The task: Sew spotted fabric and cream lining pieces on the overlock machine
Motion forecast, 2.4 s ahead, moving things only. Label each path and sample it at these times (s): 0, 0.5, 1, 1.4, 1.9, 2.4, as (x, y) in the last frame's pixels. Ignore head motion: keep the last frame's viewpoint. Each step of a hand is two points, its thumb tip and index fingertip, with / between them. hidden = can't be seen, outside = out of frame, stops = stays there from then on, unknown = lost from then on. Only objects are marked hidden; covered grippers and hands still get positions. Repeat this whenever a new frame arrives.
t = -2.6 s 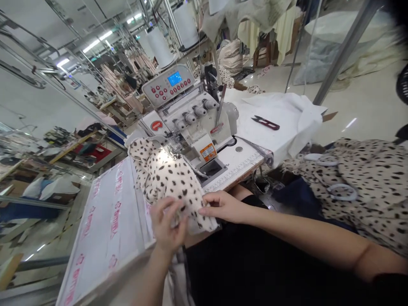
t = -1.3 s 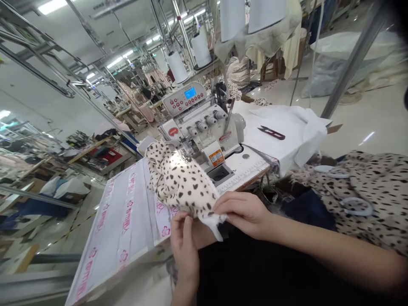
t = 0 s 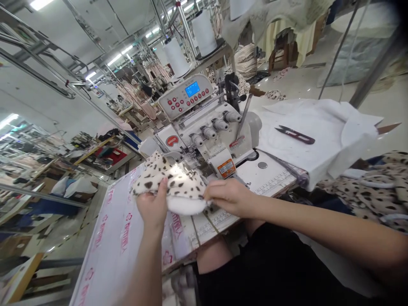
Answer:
spotted fabric piece with cream lining: (169, 183) (170, 182) (165, 177) (162, 176) (153, 166) (131, 245)
left hand: (166, 179)/(161, 179) (168, 204)/(161, 210) (185, 197)/(193, 186) (182, 189)/(190, 181) (168, 152)/(172, 153) outside
right hand: (212, 198)/(207, 205) (211, 188)/(200, 176) (203, 187)/(201, 190) (203, 179)/(201, 183) (227, 193)/(221, 188) (227, 194)/(223, 192)

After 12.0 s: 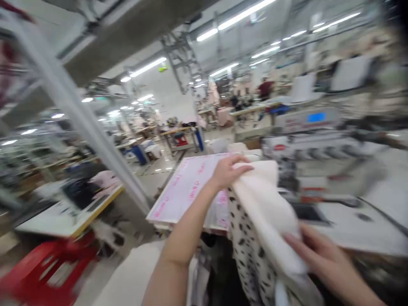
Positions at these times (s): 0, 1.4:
left hand: (246, 165)/(247, 165) (256, 214)/(249, 206)
right hand: (280, 237)/(276, 231) (291, 275)/(289, 279)

